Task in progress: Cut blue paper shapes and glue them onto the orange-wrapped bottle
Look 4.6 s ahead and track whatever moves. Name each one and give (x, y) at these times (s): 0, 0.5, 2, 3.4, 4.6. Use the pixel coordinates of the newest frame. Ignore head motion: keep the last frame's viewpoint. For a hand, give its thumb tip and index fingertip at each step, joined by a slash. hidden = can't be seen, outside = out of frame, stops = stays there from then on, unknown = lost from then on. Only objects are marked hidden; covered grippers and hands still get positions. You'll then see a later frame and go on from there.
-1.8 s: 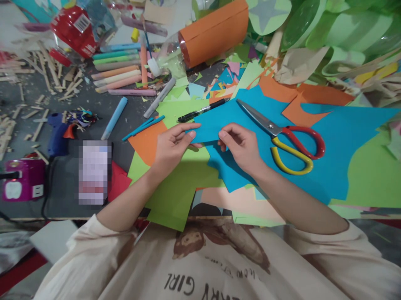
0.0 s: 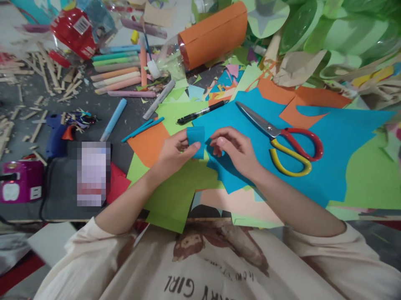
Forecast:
scissors with red and yellow handles: (275, 133) (275, 133) (275, 133) (262, 168) (249, 172)
blue paper strip: (196, 142) (209, 145) (205, 156) (199, 155) (199, 157)
left hand: (206, 145)/(201, 148) (206, 144)/(203, 145) (215, 161)/(216, 169) (211, 147)/(214, 160) (213, 152)/(216, 168)
right hand: (215, 139)/(212, 142) (218, 136)/(218, 143) (210, 144)/(214, 151) (263, 175)/(252, 174) (240, 182)/(243, 183)

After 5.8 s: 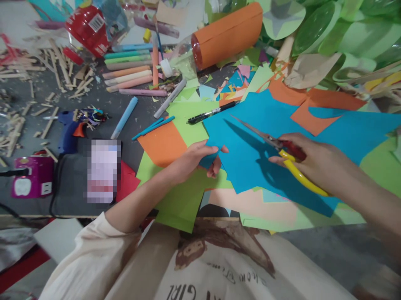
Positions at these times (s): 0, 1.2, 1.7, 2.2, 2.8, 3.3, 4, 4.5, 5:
scissors with red and yellow handles: (280, 147) (292, 133) stops
blue paper strip: (210, 154) (212, 143) (218, 138) (218, 139) (224, 148) (217, 150) (225, 141) (228, 142) (215, 150)
left hand: (223, 149)/(222, 156) (215, 140)/(209, 128) (214, 145)/(211, 127) (213, 144)/(212, 146) (220, 162)/(220, 162) (218, 150)/(222, 135) (223, 158)/(220, 162) (226, 174)/(239, 157) (220, 150)/(222, 138)
right hand: (263, 153)/(274, 145) (212, 145)/(220, 151) (215, 141)/(225, 145) (218, 140)/(222, 145) (225, 131)/(230, 145) (224, 134)/(227, 146) (231, 127)/(231, 138) (235, 120)/(239, 130) (227, 130)/(225, 145)

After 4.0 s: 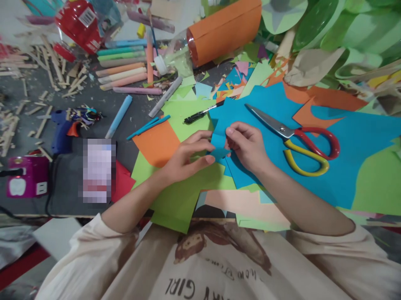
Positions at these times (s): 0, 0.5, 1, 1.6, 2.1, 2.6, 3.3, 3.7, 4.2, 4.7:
scissors with red and yellow handles: (289, 133) (289, 133) (289, 133) (287, 133) (292, 150) (263, 158) (262, 157) (263, 158) (287, 136) (288, 134)
blue paper strip: (219, 142) (224, 143) (210, 151) (206, 153) (205, 155) (211, 165) (209, 167) (207, 167) stops
small blue paper rectangle: hidden hidden hidden hidden hidden hidden hidden hidden (201, 117) (186, 112)
left hand: (217, 160)/(214, 163) (221, 176)/(235, 158) (215, 151)/(217, 139) (207, 144)/(213, 137) (208, 147)/(214, 133) (217, 159)/(223, 138) (216, 159)/(224, 140) (217, 157)/(223, 136) (205, 145)/(210, 120) (205, 142)/(207, 117)
right hand: (225, 128)/(227, 139) (230, 120)/(235, 130) (221, 131)/(220, 146) (299, 150)/(295, 127) (278, 163)/(288, 154) (258, 174)/(259, 156) (257, 171)/(257, 154) (263, 174)/(258, 155) (277, 145)/(284, 135) (238, 172)/(230, 164)

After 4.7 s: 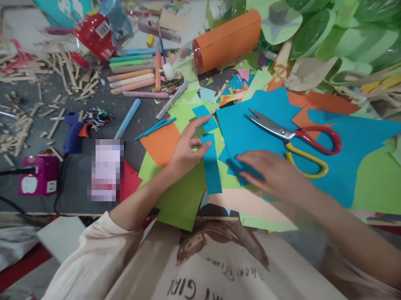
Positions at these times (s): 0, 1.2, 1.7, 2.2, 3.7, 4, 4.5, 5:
blue paper strip: (211, 163) (221, 147) (219, 143) (221, 147) (209, 146) (209, 146) (205, 139) (203, 140)
small blue paper rectangle: (204, 118) (204, 118) (204, 118) (204, 118) (191, 114) (192, 114) (215, 133) (215, 139)
left hand: (210, 142)/(212, 119) (218, 155)/(202, 161) (213, 145)/(203, 154) (218, 158)/(199, 164) (213, 168)/(215, 160) (213, 167)/(215, 159) (208, 164)/(209, 157) (202, 159)/(208, 155)
right hand: (242, 171)/(234, 163) (228, 138)/(231, 142) (228, 134)/(232, 142) (225, 135)/(232, 142) (206, 132)/(192, 131) (206, 134)/(193, 133) (226, 152)/(215, 145) (221, 153)/(208, 143)

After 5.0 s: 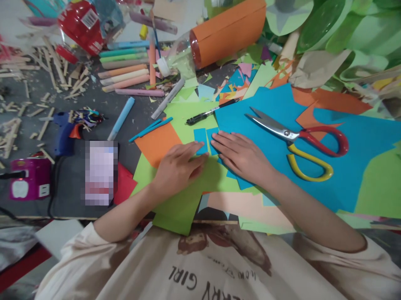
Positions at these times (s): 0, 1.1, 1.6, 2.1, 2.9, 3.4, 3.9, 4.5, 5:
black pen: (211, 112) (211, 112) (211, 112) (211, 112) (213, 113) (269, 153) (245, 174) stops
left hand: (200, 162)/(207, 157) (197, 161)/(204, 155) (199, 162)/(205, 154) (203, 163)/(206, 152) (212, 165)/(209, 149) (206, 160)/(208, 147) (202, 152)/(205, 146) stops
right hand: (220, 155)/(207, 144) (217, 155)/(203, 144) (217, 155)/(204, 144) (217, 154)/(206, 143) (232, 104)/(223, 106) (218, 130)/(214, 132) (218, 154)/(206, 155) stops

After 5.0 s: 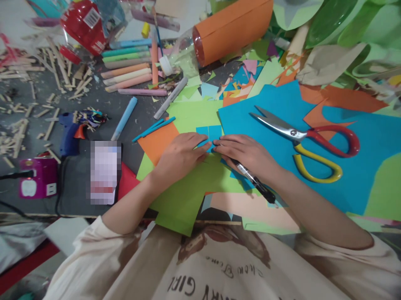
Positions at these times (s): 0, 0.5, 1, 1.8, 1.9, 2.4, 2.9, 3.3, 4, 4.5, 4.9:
black pen: (247, 174) (250, 174) (250, 170) (256, 110) (252, 114) (237, 119) (233, 121) (233, 122) (238, 120) (238, 119) (242, 116)
small blue paper rectangle: (215, 136) (215, 136) (215, 135) (216, 145) stops
left hand: (207, 152)/(209, 146) (205, 151)/(209, 147) (203, 149)/(209, 145) (209, 160)/(212, 143) (213, 163)/(212, 143) (216, 167)/(211, 145) stops
right hand: (221, 155)/(208, 154) (221, 155)/(208, 154) (217, 145)/(209, 146) (208, 105)/(220, 115) (203, 110)/(217, 119) (196, 126)/(211, 132) (195, 128)/(209, 133) (195, 127)/(210, 133) (195, 120)/(215, 129) (200, 122)/(216, 129) (202, 119)/(218, 127)

